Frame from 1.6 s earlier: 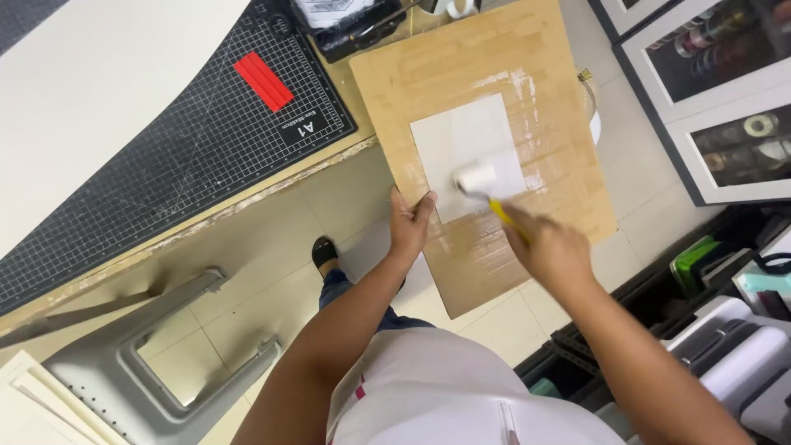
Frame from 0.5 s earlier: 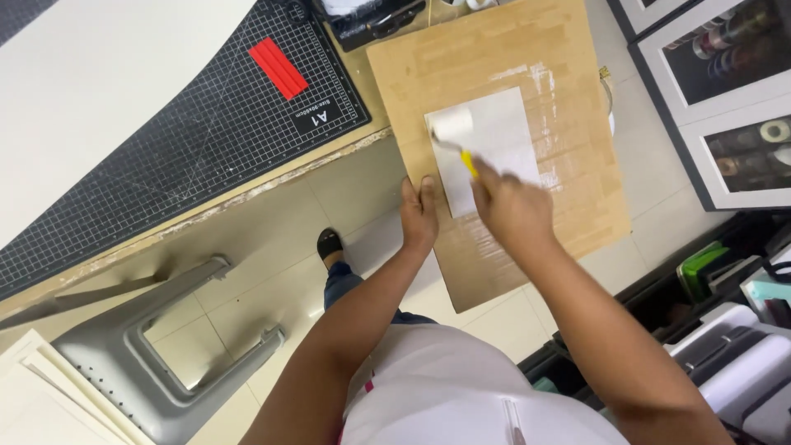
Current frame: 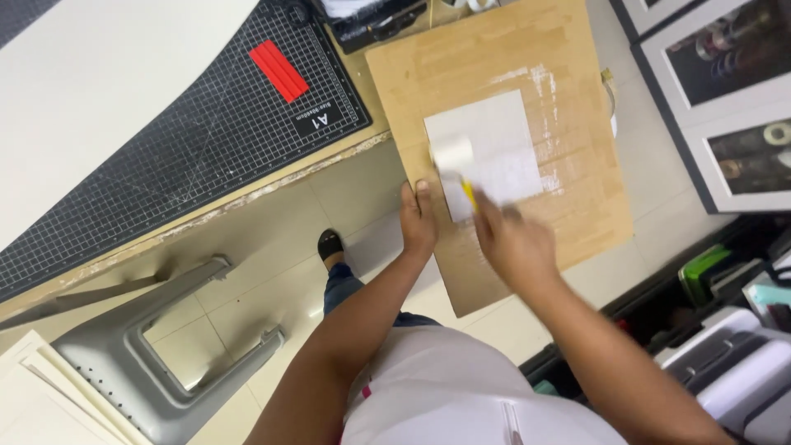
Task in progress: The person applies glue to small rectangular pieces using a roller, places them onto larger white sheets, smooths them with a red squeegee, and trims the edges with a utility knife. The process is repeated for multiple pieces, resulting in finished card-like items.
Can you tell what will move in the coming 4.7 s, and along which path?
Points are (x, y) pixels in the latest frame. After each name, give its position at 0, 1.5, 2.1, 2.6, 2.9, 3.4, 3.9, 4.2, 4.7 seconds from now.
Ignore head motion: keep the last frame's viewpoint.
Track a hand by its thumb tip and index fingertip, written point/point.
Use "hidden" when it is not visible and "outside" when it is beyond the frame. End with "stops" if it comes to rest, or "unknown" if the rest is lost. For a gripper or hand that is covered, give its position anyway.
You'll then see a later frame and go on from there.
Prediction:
small glue roller with yellow handle: (462, 177) (514, 198) (567, 110) (540, 95) (550, 97) (539, 179) (513, 164) (490, 152) (468, 140)
right hand: (477, 217)/(478, 193) (552, 205)/(528, 191) (604, 115)/(592, 93) (574, 97)/(560, 76) (586, 101)/(575, 79) (545, 210)/(550, 192) (520, 197)/(524, 179) (499, 181)/(502, 161) (475, 172)/(480, 150)

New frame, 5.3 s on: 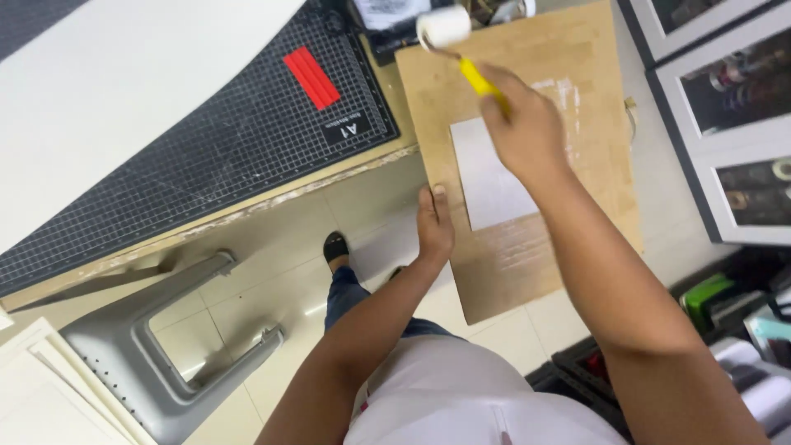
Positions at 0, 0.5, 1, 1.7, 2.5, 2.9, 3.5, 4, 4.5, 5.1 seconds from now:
small glue roller with yellow handle: (463, 62) (402, 6) (402, 6) (402, 6) (402, 6) hidden hidden hidden hidden hidden
square grey board piece with white back: (501, 172) (501, 172) (507, 169) (547, 154) (377, 81) (71, 140) (26, 153) (26, 154) (31, 155) (34, 154)
left hand: (437, 191)/(443, 203) (438, 209)/(433, 185) (492, 235)/(462, 191) (494, 198)/(484, 158) (299, 146)/(249, 97) outside outside outside outside outside
right hand: (492, 100)/(480, 65) (430, 7)/outside (562, 194)/(565, 182) (608, 174)/(608, 173) (437, 109)/(443, 99) (115, 129)/(103, 105) (38, 131)/(33, 111) (42, 133)/(36, 111) stops

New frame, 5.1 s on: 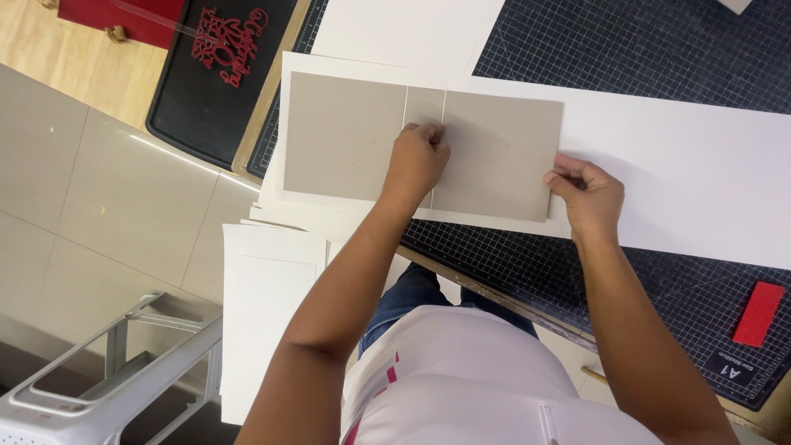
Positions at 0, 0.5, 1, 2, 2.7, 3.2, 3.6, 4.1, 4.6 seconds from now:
left hand: (441, 148)/(439, 132) (441, 148)/(440, 132) (442, 147)/(441, 132) (442, 149)/(442, 133) (440, 150)/(441, 132) (439, 150)/(441, 132) (436, 153)/(441, 130) (430, 172)/(439, 148) (435, 161)/(439, 141)
right hand: (547, 176)/(558, 156) (548, 175)/(558, 157) (544, 177)/(557, 157) (543, 178)/(556, 156) (542, 178)/(556, 159) (543, 180)/(557, 160) (544, 183)/(562, 157) (546, 190)/(564, 161) (555, 166)/(568, 140)

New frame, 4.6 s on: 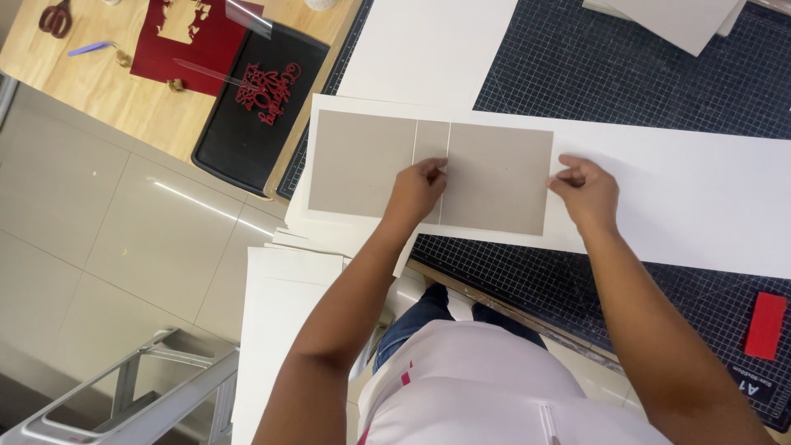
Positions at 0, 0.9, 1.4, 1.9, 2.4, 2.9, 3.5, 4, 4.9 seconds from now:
left hand: (443, 182)/(445, 166) (448, 152)/(450, 121) (444, 204)/(449, 177) (443, 206)/(448, 179) (444, 210)/(448, 179) (443, 209)/(448, 179) (443, 206)/(449, 181) (443, 205)/(449, 182) (433, 237)/(447, 217)
right hand: (550, 185)/(560, 162) (541, 170)/(563, 132) (537, 210)/(559, 175) (485, 151)/(481, 129) (466, 136)/(464, 127) (469, 144)/(465, 130) (545, 204)/(556, 187) (541, 206)/(549, 188) (532, 158)/(533, 135)

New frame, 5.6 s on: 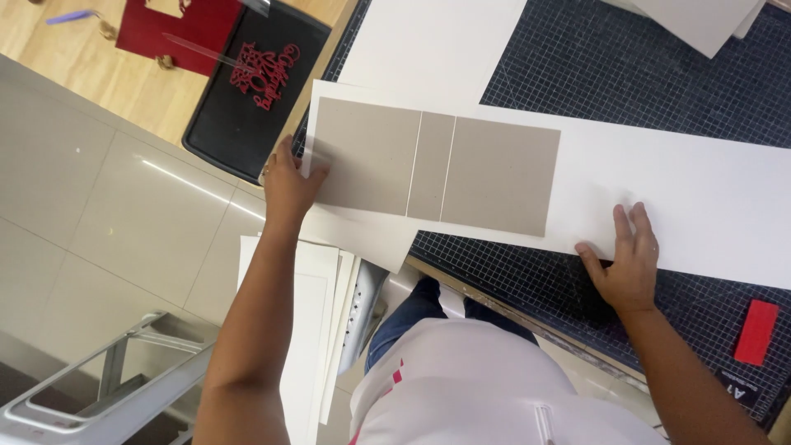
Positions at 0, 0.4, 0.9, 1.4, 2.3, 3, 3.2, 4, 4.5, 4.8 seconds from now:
long white paper sheet: (591, 187) (596, 187) (607, 190) (610, 194) (630, 189) (614, 159) stops
red squeegee: (756, 333) (756, 333) (756, 333) (756, 333) (756, 333) (747, 322) (741, 328) (661, 126) (586, 110) (613, 113)
left hand: (325, 169)/(288, 137) (323, 107)/(315, 100) (324, 203)/(305, 115) (328, 177)/(337, 172) (340, 170)/(333, 174) (530, 202)/(526, 152) (527, 199)/(524, 151) (490, 187)/(484, 149) (488, 187)/(477, 148) (486, 185)/(477, 147)
right hand: (579, 247)/(619, 210) (576, 251)/(614, 213) (570, 254)/(610, 212) (570, 264)/(609, 214) outside (719, 318)/(770, 323) (722, 321)/(753, 334) (653, 140)/(675, 124) (579, 129)/(602, 94) (603, 130)/(631, 98)

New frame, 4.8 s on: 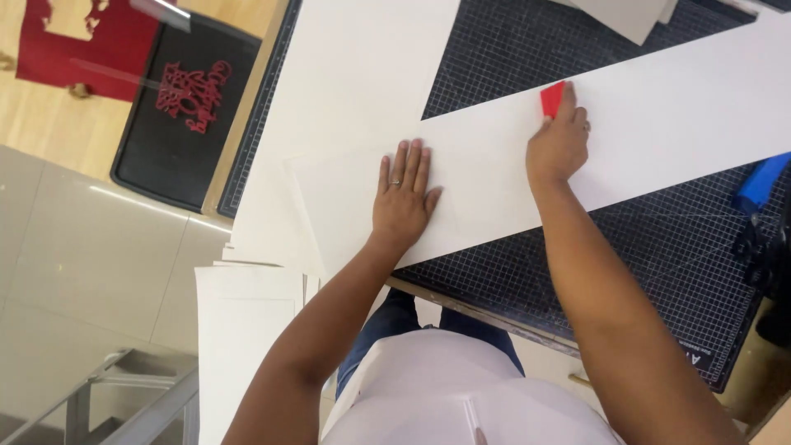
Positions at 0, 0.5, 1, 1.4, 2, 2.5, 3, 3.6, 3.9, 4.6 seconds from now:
red squeegee: (556, 105) (486, 152) (459, 208) (459, 220) (465, 218) (463, 220) (493, 214) (554, 208) (588, 175) (557, 101)
left hand: (441, 189)/(428, 151) (440, 188)/(428, 153) (442, 190)/(432, 153) (441, 190)/(432, 154) (425, 196)/(416, 163) (425, 196)/(416, 163) (429, 190)/(419, 159) (490, 190)/(479, 154) (521, 174)/(507, 136) (538, 167)/(524, 126)
right hand: (549, 121)/(571, 88) (487, 171)/(494, 151) (464, 226)/(461, 193) (464, 233)/(461, 205) (476, 220)/(458, 204) (479, 218)/(462, 217) (500, 212)/(484, 209) (562, 206)/(547, 204) (574, 182)/(587, 170) (545, 110)/(554, 110)

